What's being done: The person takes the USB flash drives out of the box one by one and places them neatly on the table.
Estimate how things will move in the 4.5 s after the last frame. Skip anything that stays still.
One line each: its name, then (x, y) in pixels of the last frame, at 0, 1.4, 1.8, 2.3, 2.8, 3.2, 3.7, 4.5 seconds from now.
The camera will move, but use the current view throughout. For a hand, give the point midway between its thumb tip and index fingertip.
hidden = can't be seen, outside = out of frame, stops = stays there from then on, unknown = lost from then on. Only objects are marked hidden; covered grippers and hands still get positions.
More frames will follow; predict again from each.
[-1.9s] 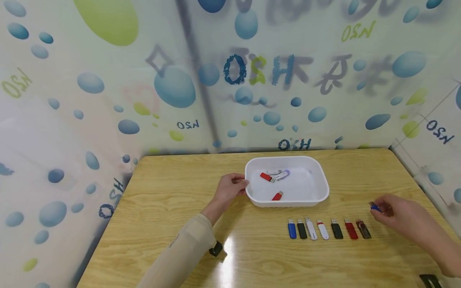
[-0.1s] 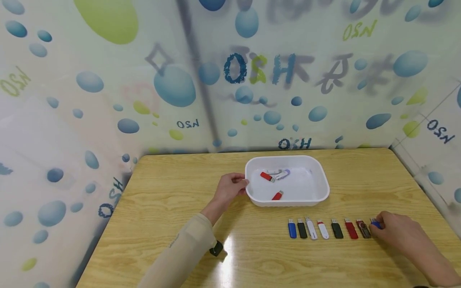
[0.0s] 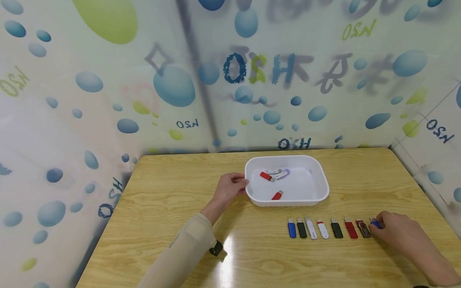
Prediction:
right hand: (373, 228) (323, 181) (301, 168) (285, 169) (279, 173) (277, 174) (279, 178) (280, 180)

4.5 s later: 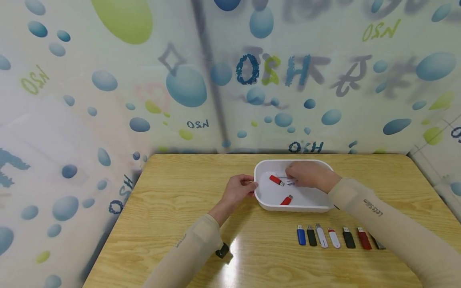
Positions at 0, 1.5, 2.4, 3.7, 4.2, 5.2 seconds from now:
white and purple USB flash drive: (292, 182) (305, 175) (348, 179) (402, 208) (410, 218) (406, 233)
right hand: (290, 184) (303, 179) (344, 184) (400, 212) (410, 224) (404, 241)

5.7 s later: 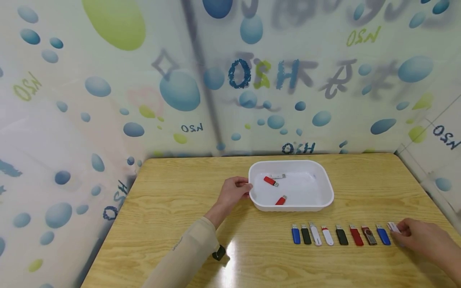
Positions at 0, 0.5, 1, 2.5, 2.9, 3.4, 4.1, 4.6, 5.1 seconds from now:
right hand: (393, 236) (392, 238) (392, 237) (318, 182) (296, 188) (283, 196) (276, 198) (276, 198) (279, 195)

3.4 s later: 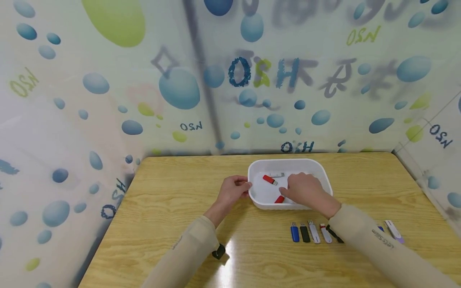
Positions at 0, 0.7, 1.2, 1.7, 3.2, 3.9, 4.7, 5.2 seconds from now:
red USB flash drive: (279, 199) (279, 201) (281, 201) (285, 197) (330, 190) (382, 205) (414, 220) (414, 229)
right hand: (282, 194) (275, 197) (276, 197) (279, 194) (323, 192) (373, 198) (407, 211) (406, 221)

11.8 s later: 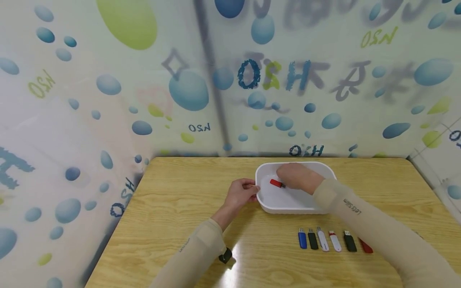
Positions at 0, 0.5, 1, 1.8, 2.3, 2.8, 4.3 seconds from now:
white USB flash drive: hidden (286, 176) (292, 177) (362, 176) (377, 199) hidden (388, 204)
right hand: (281, 182) (284, 179) (290, 178) (356, 179) (373, 201) unknown

